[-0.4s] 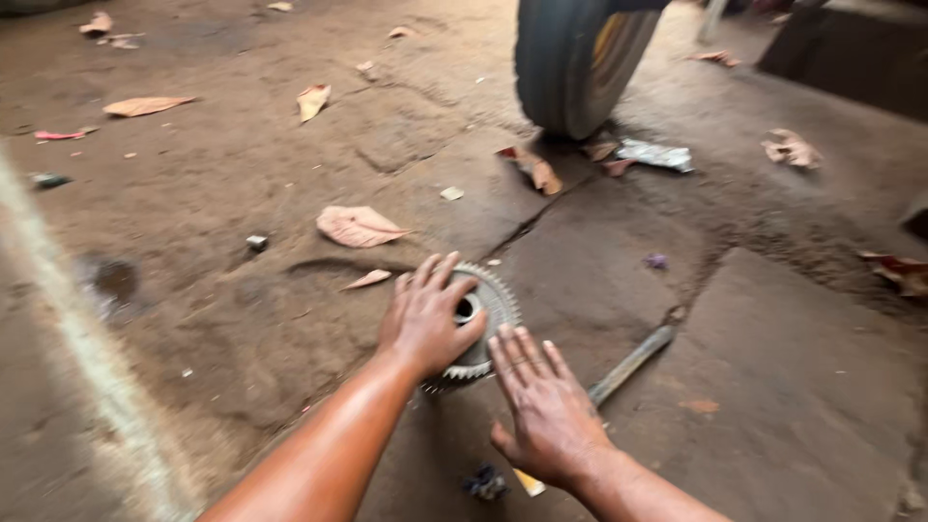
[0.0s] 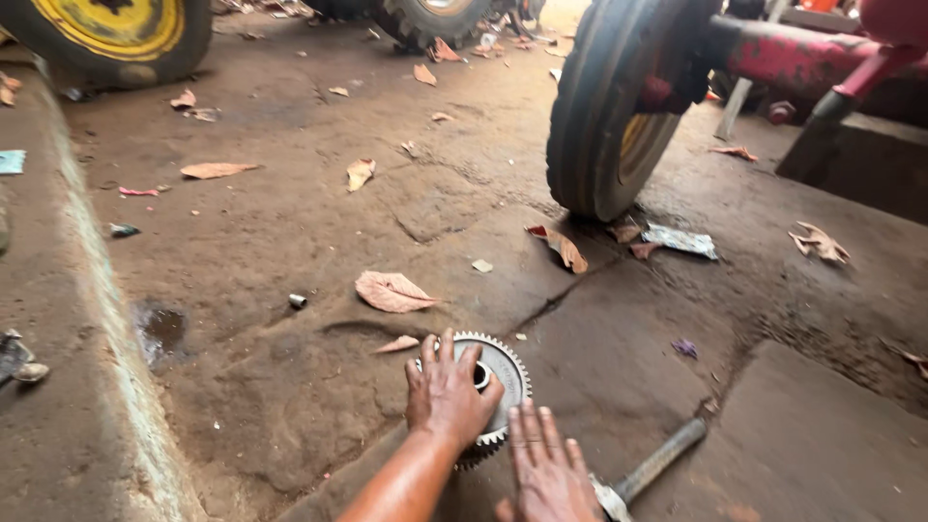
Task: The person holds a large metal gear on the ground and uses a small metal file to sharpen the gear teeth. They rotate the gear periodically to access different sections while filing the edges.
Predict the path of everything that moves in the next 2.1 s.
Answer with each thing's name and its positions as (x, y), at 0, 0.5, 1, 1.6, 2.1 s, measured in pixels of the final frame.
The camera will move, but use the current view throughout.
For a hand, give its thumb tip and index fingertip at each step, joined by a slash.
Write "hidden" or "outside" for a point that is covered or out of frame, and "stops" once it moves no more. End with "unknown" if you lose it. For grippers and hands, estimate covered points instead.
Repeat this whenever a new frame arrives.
small flat grey piece: hidden hidden (503, 491) (511, 499) (540, 379)
left hand: (495, 379)/(473, 344) (488, 378)/(466, 345) (485, 394)/(462, 357) (484, 392)/(463, 361) (483, 381)/(457, 346)
right hand: (508, 499)/(519, 400) (544, 511)/(552, 484) (509, 507)/(511, 484) (523, 488)/(523, 476) (542, 366)/(540, 366)

